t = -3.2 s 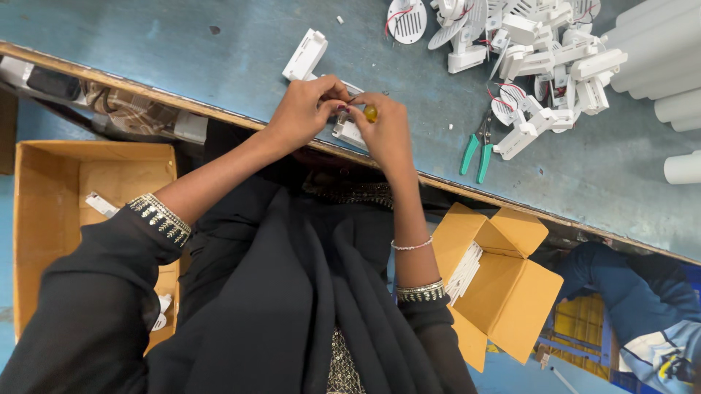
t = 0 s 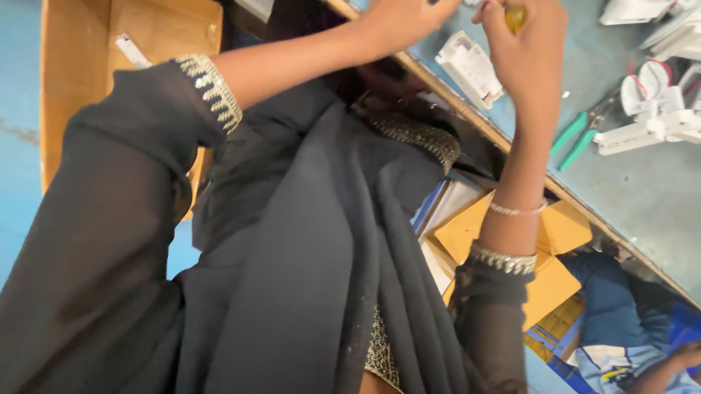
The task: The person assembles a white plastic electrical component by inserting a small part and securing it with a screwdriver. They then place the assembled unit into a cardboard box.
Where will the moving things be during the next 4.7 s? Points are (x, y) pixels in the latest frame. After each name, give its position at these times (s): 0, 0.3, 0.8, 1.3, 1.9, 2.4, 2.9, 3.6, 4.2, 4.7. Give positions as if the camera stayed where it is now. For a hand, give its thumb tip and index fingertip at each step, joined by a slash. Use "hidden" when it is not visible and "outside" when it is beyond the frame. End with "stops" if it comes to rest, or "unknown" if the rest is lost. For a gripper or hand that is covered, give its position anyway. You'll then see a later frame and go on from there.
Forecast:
yellow-handled screwdriver: (513, 19) (492, 92) (638, 108) (581, 75) (581, 65) (582, 54) (580, 54) (580, 61) (584, 60) (591, 56)
white rectangular driver module: (470, 69) (478, 61) (495, 51) (500, 48) (503, 48) (502, 50) (494, 59) (498, 60) (498, 65) (498, 67)
left hand: (460, 0)/(451, 0) (456, 43)/(454, 29) (456, 49)/(456, 37) (456, 53)/(454, 39) (457, 52)/(455, 41) (454, 54)/(453, 42) (449, 55)/(449, 43) (452, 50)/(451, 51) (434, 57)/(452, 37) (433, 62)/(448, 44)
right hand: (495, 16)/(486, 24) (456, 90)/(484, 51) outside/(697, 104) outside/(638, 89) outside/(642, 79) outside/(642, 60) outside/(639, 57) outside/(640, 64) outside/(641, 57) outside/(645, 56)

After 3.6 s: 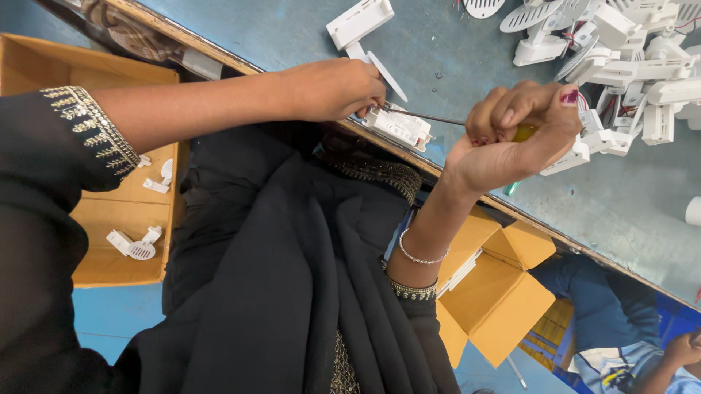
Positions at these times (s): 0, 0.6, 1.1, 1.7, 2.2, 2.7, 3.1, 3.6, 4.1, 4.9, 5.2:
yellow-handled screwdriver: (469, 125) (472, 124) (475, 122) (477, 123) (478, 126) (476, 126) (475, 124) (474, 123) (477, 137) (459, 121) (458, 118)
white track adapter with round vented plate: (359, 48) (354, 47) (347, 47) (348, 45) (353, 47) (352, 44) (347, 50) (343, 52) (347, 53) (348, 51) (348, 47)
left hand: (374, 105)/(374, 105) (362, 110)/(374, 92) (363, 113)/(374, 97) (354, 99)/(371, 100) (364, 107)/(373, 96) (361, 99)/(371, 89) (359, 111)/(373, 91) (361, 109)/(370, 97) (363, 106)/(373, 96) (374, 122)/(381, 111) (377, 113)/(374, 109)

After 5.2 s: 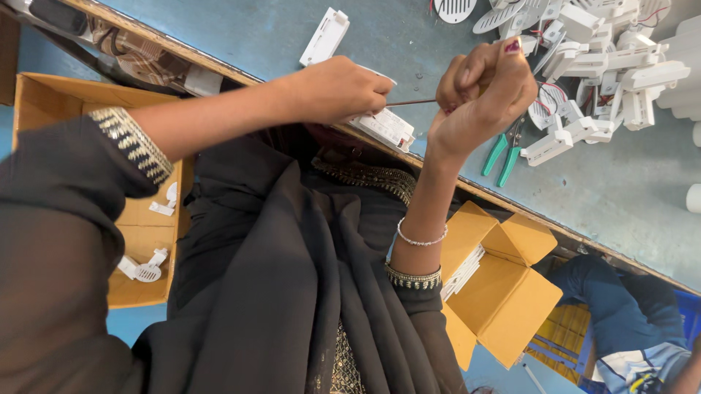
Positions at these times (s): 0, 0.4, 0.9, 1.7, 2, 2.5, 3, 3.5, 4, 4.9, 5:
yellow-handled screwdriver: (437, 101) (438, 101) (437, 98) (443, 97) (446, 98) (444, 101) (446, 99) (398, 151) (436, 121) (450, 69) (450, 69)
white rectangular driver module: (386, 127) (389, 127) (392, 125) (394, 130) (393, 130) (383, 135) (378, 133) (377, 125) (398, 111) stops
white track adapter with round vented plate: (334, 55) (338, 57) (343, 61) (356, 51) (358, 51) (375, 48) (378, 42) (379, 45) (351, 55) stops
left hand: (368, 112)/(364, 108) (369, 113)/(369, 100) (370, 110)/(375, 100) (371, 107)/(370, 103) (376, 104)/(377, 100) (377, 99)/(374, 99) (363, 98)/(373, 99) (371, 98)/(372, 91) (357, 100)/(372, 92) (357, 94)/(371, 84) (356, 96)/(377, 86)
right hand: (524, 50)/(479, 83) (525, 51)/(478, 84) (519, 47)/(474, 84) (507, 46)/(463, 78) (512, 46)/(467, 80) (514, 48)/(471, 82) (514, 51)/(468, 81) (371, 143)/(401, 116) (405, 123)/(421, 98) unknown

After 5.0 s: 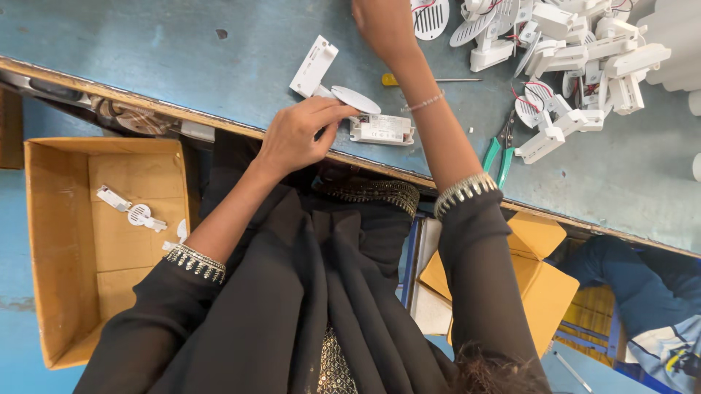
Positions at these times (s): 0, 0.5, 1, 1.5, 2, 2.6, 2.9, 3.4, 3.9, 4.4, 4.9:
yellow-handled screwdriver: (427, 80) (427, 80) (427, 80) (427, 80) (494, 100) (420, 123) (415, 122) (428, 117) (468, 132) (456, 127) (430, 140)
white rectangular driver module: (381, 129) (381, 129) (381, 129) (381, 129) (381, 129) (370, 136) (370, 136) (383, 132) (389, 142) (384, 142) (370, 137)
white track adapter with round vented plate: (324, 86) (323, 90) (319, 89) (318, 86) (316, 88) (313, 87) (313, 88) (325, 75) (339, 85) (335, 83) (320, 81)
small white plastic cap: hidden (458, 104) (440, 126) (427, 129) (415, 133) stops
left hand: (334, 122)/(353, 111) (332, 121)/(354, 110) (347, 126)/(348, 115) (350, 126)/(349, 118) (346, 129)/(343, 121) (346, 126)/(343, 122) (347, 125)/(344, 123) (357, 123)/(351, 108) (364, 130)/(356, 121) (360, 123)/(358, 122) (348, 119)/(348, 114)

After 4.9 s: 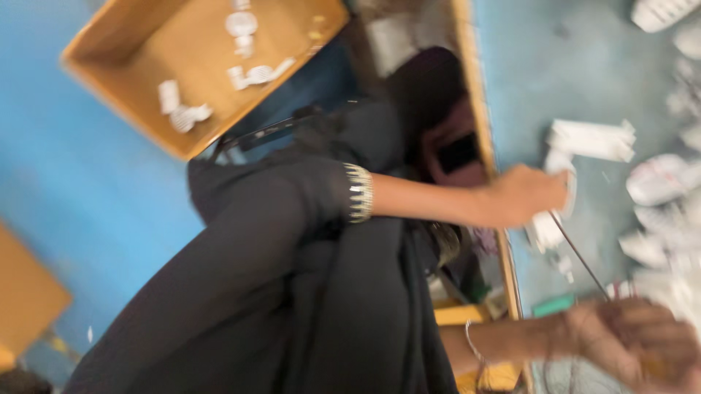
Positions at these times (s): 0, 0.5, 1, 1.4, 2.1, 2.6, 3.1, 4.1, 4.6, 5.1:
yellow-handled screwdriver: (608, 298) (636, 269) (651, 269) (667, 255) (679, 248) (676, 250) (671, 264) (681, 257) (608, 253) (597, 204)
white rectangular driver module: (544, 228) (581, 215) (596, 219) (602, 223) (618, 231) (629, 237) (631, 247) (638, 264) stops
white track adapter with round vented plate: (572, 156) (577, 133) (580, 132) (581, 130) (589, 130) (590, 131) (594, 135) (623, 133) (611, 133) (601, 126)
left hand: (554, 206)/(558, 202) (558, 174)/(556, 175) (564, 181)/(560, 177) (564, 184)/(560, 174) (566, 184)/(564, 174) (567, 183)/(568, 171) (565, 177)/(566, 178) (582, 178)/(587, 166) (584, 179)/(583, 171) (589, 181)/(587, 171)
right hand: (686, 362)/(651, 349) outside/(667, 329) outside/(691, 321) outside outside outside outside outside (611, 228)/(608, 218) (583, 185)/(583, 179)

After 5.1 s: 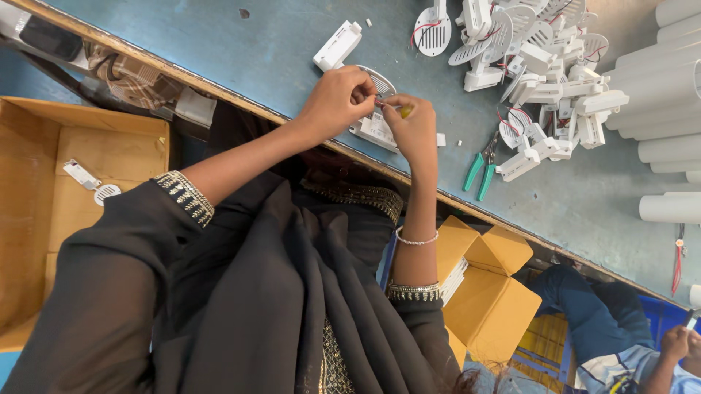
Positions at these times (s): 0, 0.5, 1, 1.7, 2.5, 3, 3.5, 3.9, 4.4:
yellow-handled screwdriver: (405, 111) (404, 112) (439, 143) (437, 116) (439, 108) (439, 109) (441, 115) stops
left hand: (373, 101)/(368, 96) (372, 102)/(368, 96) (361, 109)/(358, 102) (364, 111)/(360, 102) (363, 112)/(360, 105) (360, 114)/(366, 104) (360, 111)/(362, 107) (365, 109)/(360, 108) (372, 109)/(368, 101)
right hand: (384, 106)/(382, 103) (381, 106)/(383, 109) (484, 96)/(459, 105) (520, 88)/(483, 116) (507, 64)/(477, 92) (507, 66)/(479, 93) (513, 79)/(484, 106) (508, 86)/(480, 117) (509, 81)/(481, 108)

